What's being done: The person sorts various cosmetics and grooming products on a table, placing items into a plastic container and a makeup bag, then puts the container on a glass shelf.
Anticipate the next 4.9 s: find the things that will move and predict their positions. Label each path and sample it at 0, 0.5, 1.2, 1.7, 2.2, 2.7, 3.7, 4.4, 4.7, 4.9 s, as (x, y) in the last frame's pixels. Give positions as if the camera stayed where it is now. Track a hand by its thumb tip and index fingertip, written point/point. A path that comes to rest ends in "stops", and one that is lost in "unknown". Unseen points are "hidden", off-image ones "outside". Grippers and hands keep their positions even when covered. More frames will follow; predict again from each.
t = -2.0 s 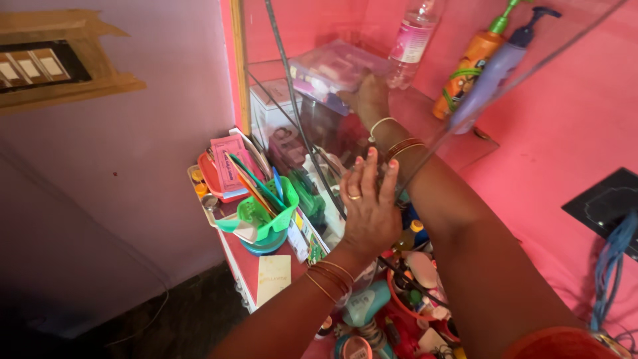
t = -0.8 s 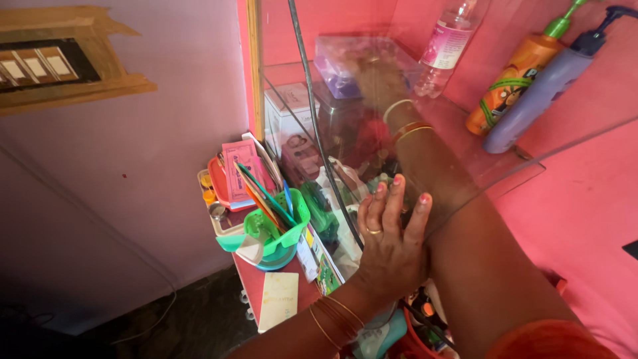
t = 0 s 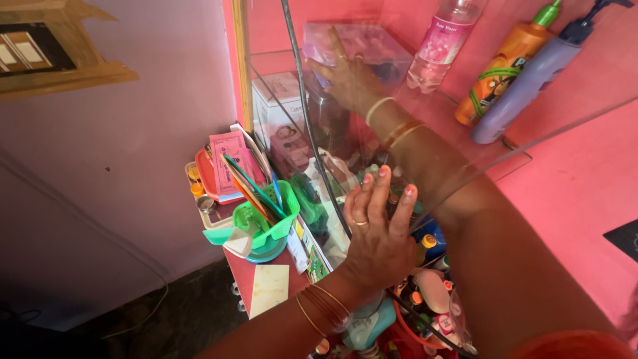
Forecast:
translucent purple plastic box: (357, 55) (367, 50) (383, 74) hidden hidden hidden hidden hidden hidden hidden
left hand: (405, 226)/(408, 189) (408, 227)/(408, 188) (414, 230)/(414, 186) (404, 247)/(400, 205) outside outside outside outside outside outside
right hand: (336, 85)/(313, 63) (359, 90)/(352, 69) (459, 142)/(460, 131) outside outside outside outside outside outside outside

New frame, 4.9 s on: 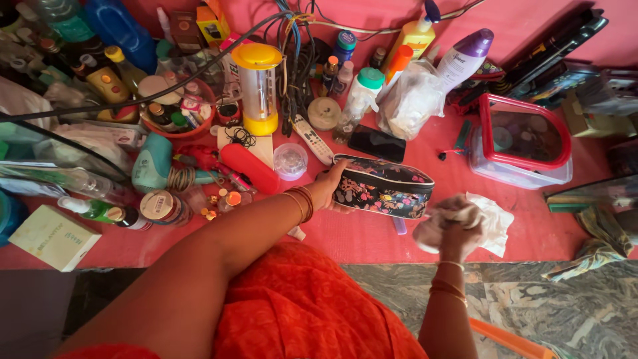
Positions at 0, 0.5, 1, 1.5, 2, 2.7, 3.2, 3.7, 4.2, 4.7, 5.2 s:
stained beige cloth: (447, 221) (426, 223) (351, 215) (418, 211) stops
black floral makeup bag: (383, 187) (385, 187) (380, 161) (365, 168) (363, 182) (352, 198) (350, 193) (351, 183) (353, 188) (350, 193) (349, 194)
left hand: (347, 159)/(346, 179) (355, 166)/(357, 173) (323, 145)/(338, 153) (325, 156)/(323, 143) (333, 182)/(328, 150) (355, 227)/(350, 166) (346, 236)/(359, 177) (345, 219)/(356, 167) (365, 217)/(358, 168) (341, 199)/(351, 183) (329, 193)/(342, 172)
right hand: (455, 213)/(463, 207) (427, 218)/(439, 208) (363, 211)/(372, 200) (431, 193)/(441, 180) (401, 192)/(396, 180) (374, 157)/(366, 152) (374, 158)/(369, 160) (400, 163)/(400, 162) (325, 234)/(324, 230) (317, 243)/(316, 239) (362, 209)/(383, 190)

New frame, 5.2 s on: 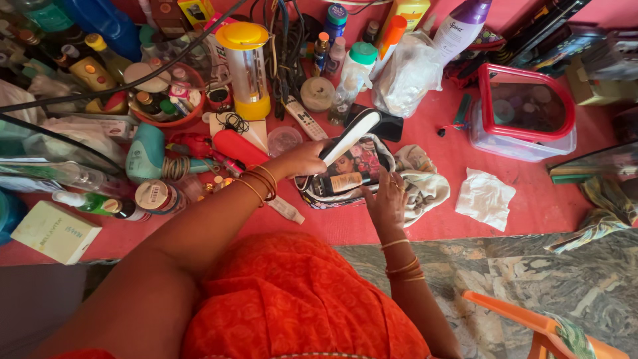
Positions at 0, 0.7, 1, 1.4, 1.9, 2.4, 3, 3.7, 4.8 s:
round multicolour concealer compact: hidden hidden hidden (325, 186) (325, 186) (325, 186) (325, 186) (392, 179) (336, 182)
flat floral makeup palette: (357, 163) (357, 163) (362, 158) (371, 151) (367, 148) (357, 138) (358, 147) stops
left hand: (326, 171)/(338, 150) (352, 175)/(357, 148) (348, 184)/(365, 161) (345, 170)/(363, 140) (344, 167)/(364, 134) (323, 155)/(341, 149) (319, 168)/(346, 159) stops
right hand: (361, 187)/(382, 167) (362, 208)/(367, 196) (357, 210)/(363, 187) (367, 213)/(369, 208) (366, 210)/(368, 206) (354, 212)/(362, 215) (335, 195)/(332, 184) (399, 186)/(399, 179) (341, 187)/(354, 176)

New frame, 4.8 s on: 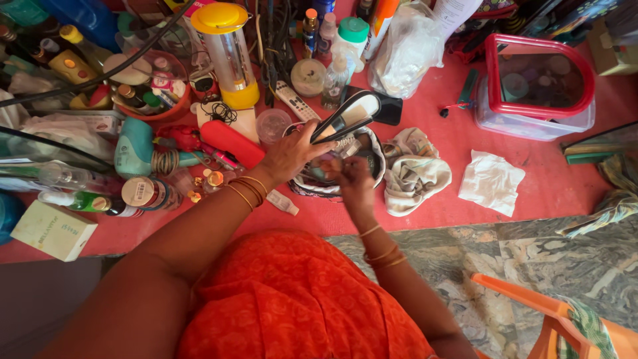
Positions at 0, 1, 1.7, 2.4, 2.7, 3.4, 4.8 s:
round black compact: (368, 163) (425, 156) (410, 154) (411, 162) stops
round multicolour concealer compact: (325, 170) (313, 176) stops
left hand: (311, 151)/(334, 143) (310, 155)/(338, 143) (311, 160)/(340, 147) stops
right hand: (332, 174)/(345, 162) (420, 158)/(423, 150) (388, 152)/(396, 138) (369, 156)/(375, 144) (366, 156)/(370, 148) (356, 165)/(356, 158) (515, 92)/(506, 96)

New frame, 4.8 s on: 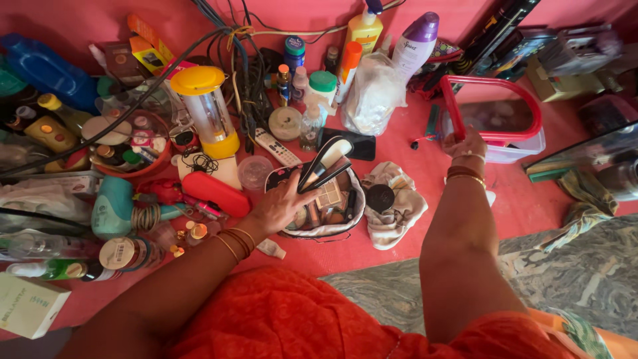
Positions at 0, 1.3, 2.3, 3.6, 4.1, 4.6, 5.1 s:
red-rimmed clear lid: (491, 108) (438, 155) (409, 158) (499, 127) (513, 115) (495, 113) (495, 113)
right hand: (471, 118)/(464, 121) (477, 194)/(464, 196) (435, 185)/(432, 186) (506, 161)/(504, 163) (514, 129)/(506, 130) (404, 161)/(407, 161) (327, 204)/(336, 171)

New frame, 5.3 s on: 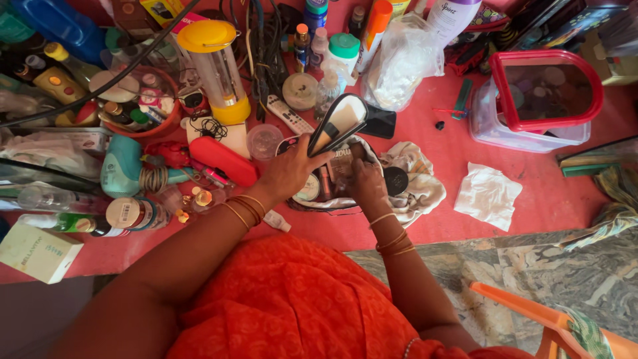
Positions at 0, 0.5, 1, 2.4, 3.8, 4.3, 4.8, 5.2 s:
round multicolour concealer compact: (308, 187) (308, 187) (308, 187) (308, 187) (361, 174) (364, 173) (318, 183) (311, 185)
small square eyeshadow palette: (341, 170) (338, 164) hidden (392, 153) (349, 168) stops
right hand: (342, 180)/(354, 164) (338, 180)/(340, 138) (360, 192)/(353, 183) (402, 165)/(401, 151) (358, 174)/(356, 169) (361, 168)/(368, 159) (313, 186)/(318, 169) (327, 190)/(327, 176)

